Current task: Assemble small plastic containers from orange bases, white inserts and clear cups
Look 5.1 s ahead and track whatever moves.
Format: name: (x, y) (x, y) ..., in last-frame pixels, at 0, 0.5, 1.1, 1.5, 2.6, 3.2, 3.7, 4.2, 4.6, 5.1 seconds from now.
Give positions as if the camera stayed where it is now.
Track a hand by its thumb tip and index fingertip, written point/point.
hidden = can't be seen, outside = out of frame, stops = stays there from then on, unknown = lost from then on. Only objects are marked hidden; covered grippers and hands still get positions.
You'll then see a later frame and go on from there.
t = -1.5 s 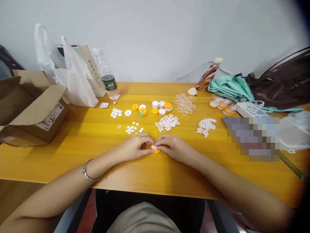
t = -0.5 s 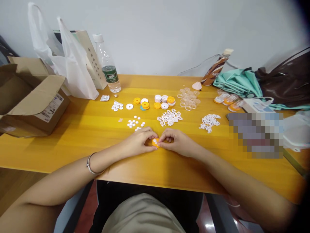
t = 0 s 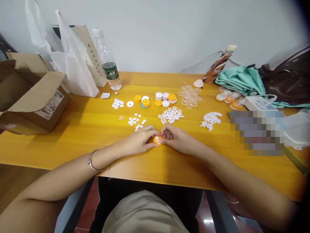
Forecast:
orange base with small white gears: (157, 140) (157, 138) (158, 133) (159, 133) (159, 128) (163, 125) (166, 122) (165, 125) (164, 127) (163, 127)
orange round cap: (172, 97) (172, 97) (172, 97) (172, 97) (172, 96) (163, 96) (154, 118) (159, 123) (159, 126) (161, 126)
left hand: (157, 144)/(161, 138) (157, 142)/(162, 137) (157, 132)/(160, 127) (159, 132)/(158, 131) (167, 98)/(173, 92) (162, 99)/(168, 90) (150, 117)/(158, 111) (159, 129)/(160, 118) (161, 132)/(161, 122) (159, 132)/(162, 122)
right hand: (158, 140)/(162, 137) (160, 139)/(163, 134) (158, 136)/(161, 127) (156, 136)/(159, 128) (159, 135)/(160, 124) (163, 132)/(164, 120) (164, 129)/(167, 118) (163, 131)/(164, 120) (161, 133)/(159, 122) (160, 133)/(162, 124)

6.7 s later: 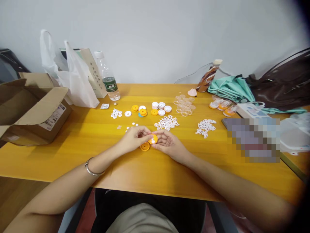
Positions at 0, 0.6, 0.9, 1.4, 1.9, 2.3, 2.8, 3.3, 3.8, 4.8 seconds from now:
orange round cap: (145, 146) (145, 146) (145, 146) (148, 134) (153, 137) stops
left hand: (153, 137)/(151, 137) (151, 134)/(149, 134) (146, 152)/(149, 143) (148, 139)/(151, 130) (152, 143)/(157, 133) (151, 142)/(156, 133) (150, 141)/(158, 133) (150, 142)/(157, 134) (151, 142)/(155, 135) (153, 143)/(155, 135)

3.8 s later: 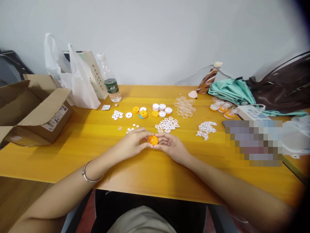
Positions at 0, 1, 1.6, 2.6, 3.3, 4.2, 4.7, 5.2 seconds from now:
orange round cap: (153, 140) (154, 140) (154, 140) (153, 139) (148, 134) (146, 152) stops
left hand: (151, 143)/(155, 137) (154, 145)/(156, 137) (155, 146)/(154, 138) (151, 142)/(154, 138) (148, 140)/(149, 135) (152, 140)/(152, 137) (149, 146)/(150, 145) unknown

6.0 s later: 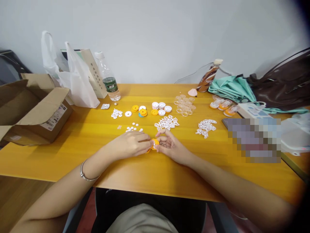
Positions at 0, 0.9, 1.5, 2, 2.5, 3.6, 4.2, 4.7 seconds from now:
orange base with small white gears: (155, 144) (154, 144) (153, 146) (152, 146) (153, 139) (154, 140) (157, 134) (159, 132)
orange round cap: (147, 151) (147, 151) (147, 151) (147, 151) (147, 151) (147, 151) (147, 151) (148, 133)
left hand: (148, 148)/(149, 146) (151, 144)/(153, 146) (152, 144)/(153, 138) (153, 145)/(152, 143) (152, 137)/(154, 135) (155, 136)/(156, 135) (150, 142)/(150, 136) (148, 136)/(152, 128)
right hand: (155, 146)/(158, 138) (153, 145)/(156, 138) (153, 148)/(155, 141) (153, 149)/(154, 143) (154, 146)/(157, 137) (153, 147)/(160, 139) (156, 141)/(160, 131) (158, 138)/(162, 129)

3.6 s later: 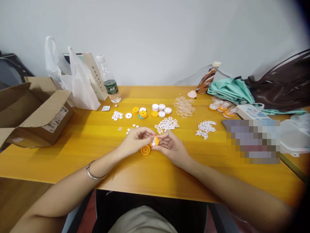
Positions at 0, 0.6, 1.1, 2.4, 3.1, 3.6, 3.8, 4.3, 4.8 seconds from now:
orange base with small white gears: (155, 141) (157, 135) (159, 134) (154, 141) (151, 148) (152, 152) stops
orange round cap: (145, 150) (145, 150) (148, 135) (153, 140) (150, 147) (152, 150) stops
white perforated insert: hidden hidden hidden hidden hidden hidden hidden (177, 123) (168, 126)
left hand: (155, 137)/(156, 136) (150, 144)/(150, 138) (148, 138)/(152, 130) (152, 144)/(157, 135) (150, 153)/(155, 147) (154, 158)/(157, 146) (157, 161)/(158, 145) (150, 133)/(153, 131) (155, 126)/(156, 128)
right hand: (153, 148)/(160, 140) (157, 142)/(160, 132) (158, 139)/(162, 130) (154, 146)/(157, 138) (158, 147)/(159, 137) (195, 134)/(195, 131) (195, 135)/(197, 134) (178, 124)/(179, 122) (169, 129)/(171, 125)

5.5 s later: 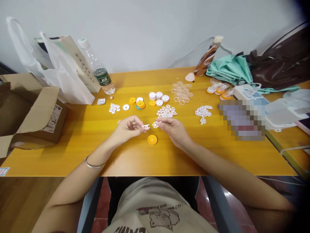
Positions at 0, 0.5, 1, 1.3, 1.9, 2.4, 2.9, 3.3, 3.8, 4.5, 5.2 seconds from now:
white perforated insert: (156, 124) (152, 127) (155, 127) (155, 126) (153, 129) (153, 132) (156, 126) (156, 126) (155, 127) (157, 124) (161, 119)
white openwork insert: (146, 127) (146, 126) (151, 128) (151, 128) (151, 130) (152, 131) (156, 124) (156, 124) (155, 126) (155, 123) (160, 119)
left hand: (145, 129)/(141, 126) (147, 129)/(149, 123) (149, 132)/(154, 122) (148, 132)/(153, 122) (148, 132)/(156, 125) (149, 128)/(158, 131) (153, 125)/(153, 126) (154, 127)/(153, 127) (154, 129)/(153, 131) (154, 124)/(153, 130) (156, 121)/(155, 123)
right hand: (157, 123)/(156, 120) (154, 129)/(154, 125) (157, 128)/(155, 125) (157, 129)/(155, 125) (157, 130)/(158, 128) (156, 132)/(159, 130) (159, 127)/(160, 125) (158, 128)/(160, 127) (157, 130)/(159, 130) (159, 127)/(161, 126) (167, 119)/(166, 122)

